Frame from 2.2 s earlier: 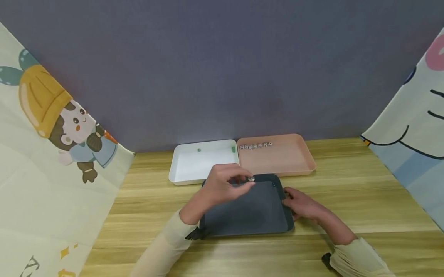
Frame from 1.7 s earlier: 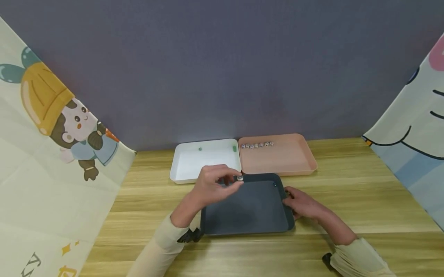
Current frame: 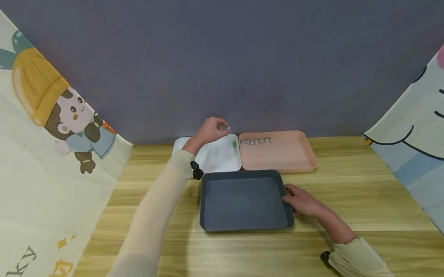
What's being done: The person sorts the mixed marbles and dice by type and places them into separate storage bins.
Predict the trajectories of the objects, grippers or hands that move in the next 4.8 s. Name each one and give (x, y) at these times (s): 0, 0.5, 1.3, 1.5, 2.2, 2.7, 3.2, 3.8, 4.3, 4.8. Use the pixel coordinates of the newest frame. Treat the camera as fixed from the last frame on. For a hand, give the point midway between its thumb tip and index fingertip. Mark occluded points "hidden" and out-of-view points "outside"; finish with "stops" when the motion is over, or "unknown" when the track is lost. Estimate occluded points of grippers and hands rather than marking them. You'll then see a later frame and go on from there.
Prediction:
clear glass marble: (229, 129) (234, 130) (236, 136) (236, 137) (244, 147) stops
left hand: (232, 130) (235, 134) (236, 138) (236, 138) (236, 139) (249, 151) (269, 173) (274, 185) (277, 186) (282, 184)

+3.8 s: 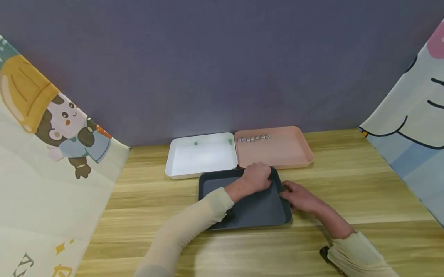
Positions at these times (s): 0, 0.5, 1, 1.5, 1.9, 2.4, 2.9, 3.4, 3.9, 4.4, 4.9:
bluish glass marble: hidden hidden hidden (273, 181) (263, 178) (240, 180) (224, 180) (221, 182) (215, 167) (217, 134) (216, 127)
left hand: (271, 182) (273, 183) (279, 181) (277, 183) (267, 181) (243, 182) (229, 183) (226, 184) (221, 168) (221, 137) (220, 129)

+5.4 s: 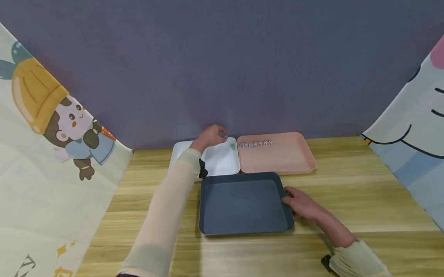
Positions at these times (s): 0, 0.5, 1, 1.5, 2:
bluish glass marble: (225, 136) (229, 138) (235, 160) stops
left hand: (228, 138) (232, 138) (228, 138) (223, 139) (215, 144)

